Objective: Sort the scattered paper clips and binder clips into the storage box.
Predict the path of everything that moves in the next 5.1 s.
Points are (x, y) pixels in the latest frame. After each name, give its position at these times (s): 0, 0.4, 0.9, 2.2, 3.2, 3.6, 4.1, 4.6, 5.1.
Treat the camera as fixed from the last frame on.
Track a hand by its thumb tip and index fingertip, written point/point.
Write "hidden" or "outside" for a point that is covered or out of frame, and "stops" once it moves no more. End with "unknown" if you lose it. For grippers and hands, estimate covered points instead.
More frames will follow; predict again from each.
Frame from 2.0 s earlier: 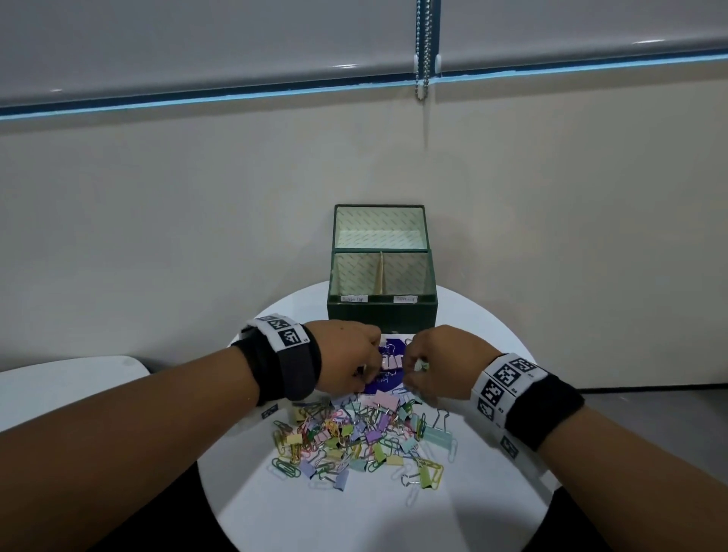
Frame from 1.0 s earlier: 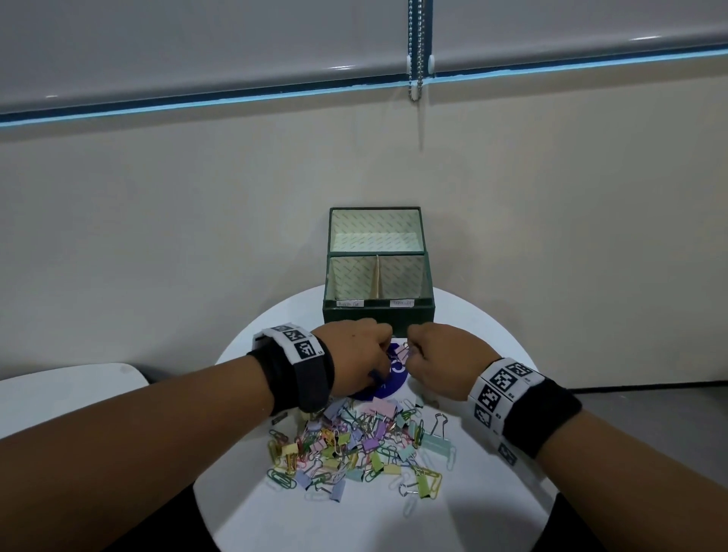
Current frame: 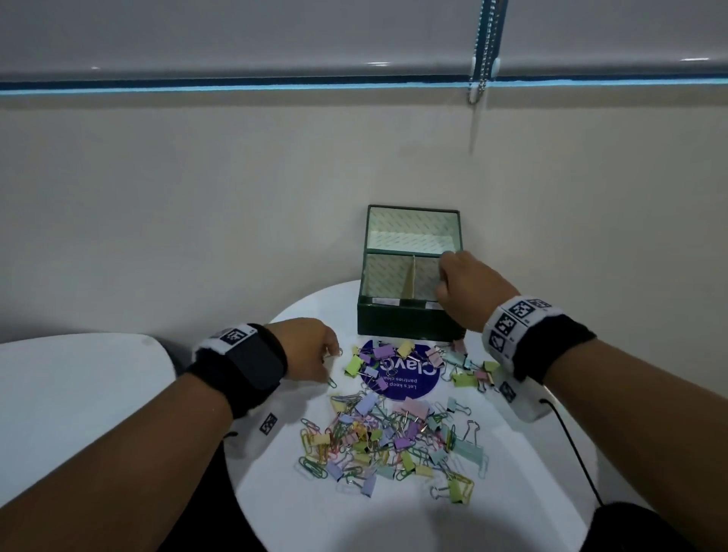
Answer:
left hand: (327, 373)/(339, 354) (331, 378)/(330, 379) (332, 355)/(345, 364) (340, 381)/(340, 384) (335, 355)/(348, 363) (371, 406)/(359, 390) (373, 381)/(371, 384) (401, 325)/(396, 333) (434, 288)/(448, 294)
right hand: (440, 280)/(444, 282) (410, 297)/(399, 291) (357, 394)/(352, 388) (389, 396)/(389, 403) (389, 397)/(389, 388) (397, 347)/(398, 352) (437, 279)/(424, 266) (461, 375)/(455, 373) (457, 372)/(434, 367)

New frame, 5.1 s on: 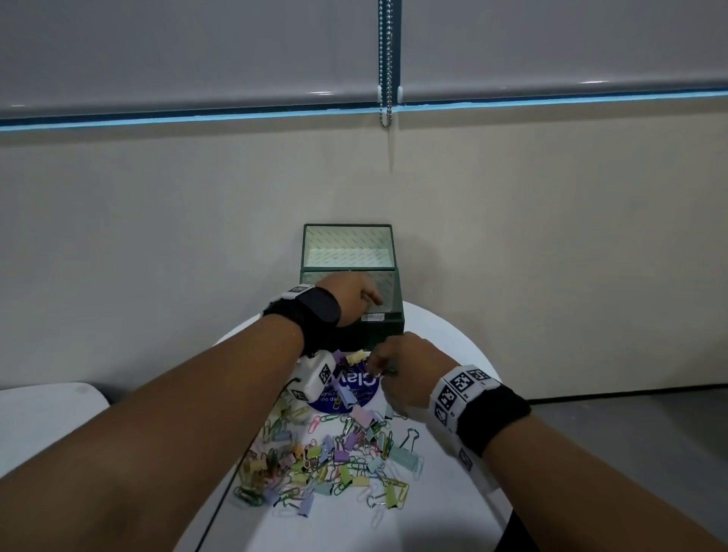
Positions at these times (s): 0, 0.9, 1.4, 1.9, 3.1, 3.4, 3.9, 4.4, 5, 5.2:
bunch of green and yellow paper clips: hidden hidden hidden hidden hidden (226, 389) (247, 374) (350, 305) hidden hidden
left hand: (365, 301)/(380, 304) (328, 413)/(333, 419) (278, 364)/(291, 373) (281, 425)/(268, 416) (238, 382)/(247, 390) (231, 371)/(241, 376) (262, 366)/(276, 360) (343, 306)/(359, 293) (359, 286)/(381, 263) (375, 357)/(385, 347)
right hand: (391, 379)/(369, 377) (362, 427)/(352, 412) (382, 408)/(374, 418) (382, 397)/(375, 406) (316, 424)/(305, 418) (312, 426)/(315, 420) (353, 329)/(346, 330) (396, 305)/(386, 307) (398, 369)/(387, 376) (389, 408)/(385, 403)

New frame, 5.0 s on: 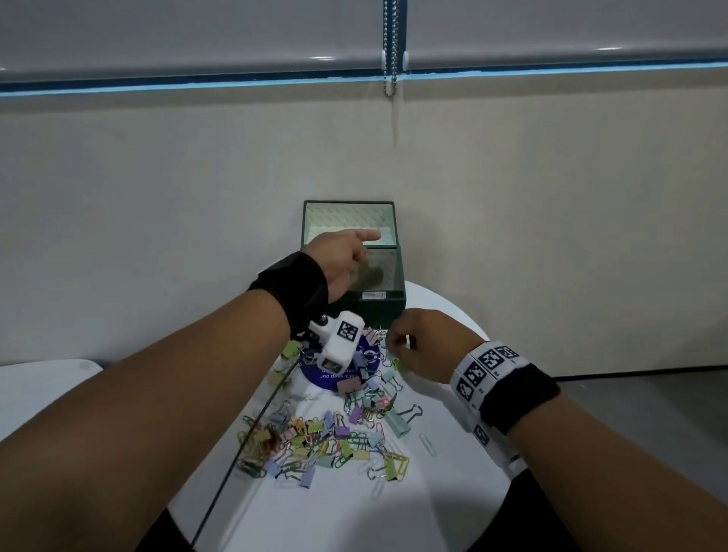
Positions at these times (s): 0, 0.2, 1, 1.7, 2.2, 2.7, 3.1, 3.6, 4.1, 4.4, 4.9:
left hand: (361, 263)/(384, 240) (377, 334)/(387, 324) (371, 417)/(382, 396) (340, 381)/(334, 381) (344, 397)/(340, 398) (358, 256)/(361, 267) (290, 340)/(300, 336) (313, 393)/(320, 364) (303, 348)/(288, 358) (306, 339)/(290, 348) (302, 382)/(308, 377)
right hand: (399, 347)/(389, 353) (390, 385)/(386, 380) (380, 388)/(379, 379) (390, 349)/(389, 346) (405, 328)/(401, 342) (409, 319)/(393, 309) (418, 294)/(399, 293) (347, 316)/(337, 318) (315, 371)/(315, 358) (324, 339)/(323, 340) (378, 324)/(363, 322)

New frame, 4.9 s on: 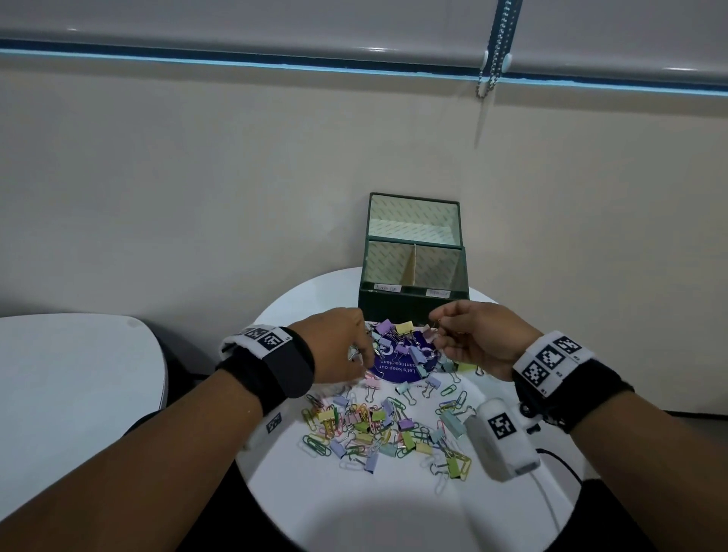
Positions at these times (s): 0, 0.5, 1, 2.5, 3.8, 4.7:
left hand: (367, 369)/(372, 365) (374, 378)/(374, 372) (370, 352)/(365, 358) (320, 409)/(325, 401) (358, 321)/(364, 325) (335, 381)/(355, 382)
right hand: (445, 323)/(430, 320) (457, 278)/(451, 284) (473, 382)/(458, 389) (476, 391)/(469, 396) (457, 272)/(450, 273) (494, 427)/(491, 431)

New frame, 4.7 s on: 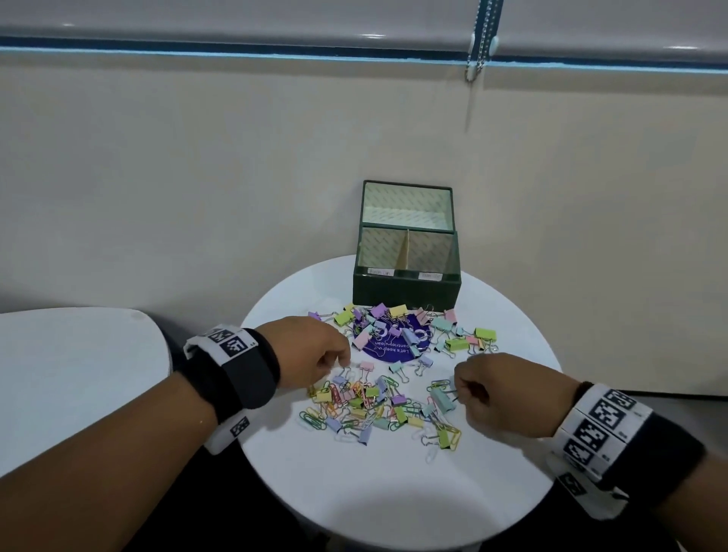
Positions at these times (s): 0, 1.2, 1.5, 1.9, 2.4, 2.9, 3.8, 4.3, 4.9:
left hand: (329, 361)/(350, 361) (326, 356)/(352, 341) (331, 322)/(320, 343) (309, 399)/(303, 369) (315, 371)/(315, 362) (402, 252)/(393, 242) (414, 294)/(422, 297) (342, 331)/(356, 321) (325, 330)/(332, 325)
right hand: (482, 400)/(479, 404) (446, 348)/(456, 357) (458, 367)/(465, 381) (451, 390)/(454, 401) (459, 384)/(459, 391) (441, 247)/(437, 246) (449, 342)/(429, 339) (426, 357)/(408, 338) (416, 371)/(386, 352)

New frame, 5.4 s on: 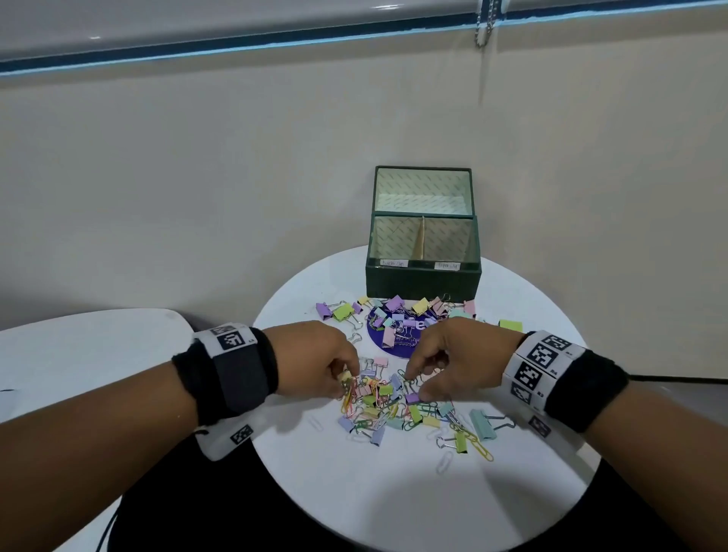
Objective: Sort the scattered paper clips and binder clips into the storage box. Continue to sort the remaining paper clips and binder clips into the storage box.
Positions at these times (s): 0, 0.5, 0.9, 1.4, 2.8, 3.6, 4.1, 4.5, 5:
small violet binder clip: (413, 397) (417, 366) hidden hidden hidden hidden hidden hidden hidden
small blue binder clip: hidden hidden hidden hidden hidden hidden (396, 380) (428, 337) (437, 322)
left hand: (348, 393)/(359, 374) (342, 383)/(325, 369) (341, 376)/(336, 375) (332, 322)/(350, 316) (350, 368)/(365, 355) (361, 370)/(384, 368) (351, 339)/(371, 341) (349, 330)/(364, 342) (350, 370)/(356, 366)
right hand: (414, 392)/(405, 376) (418, 373)/(420, 368) (438, 336)/(436, 333) (425, 364)/(421, 364) (398, 371)/(365, 376) (410, 351)/(404, 353) (406, 386)/(386, 374) (442, 337)/(435, 342) (445, 315)/(436, 320)

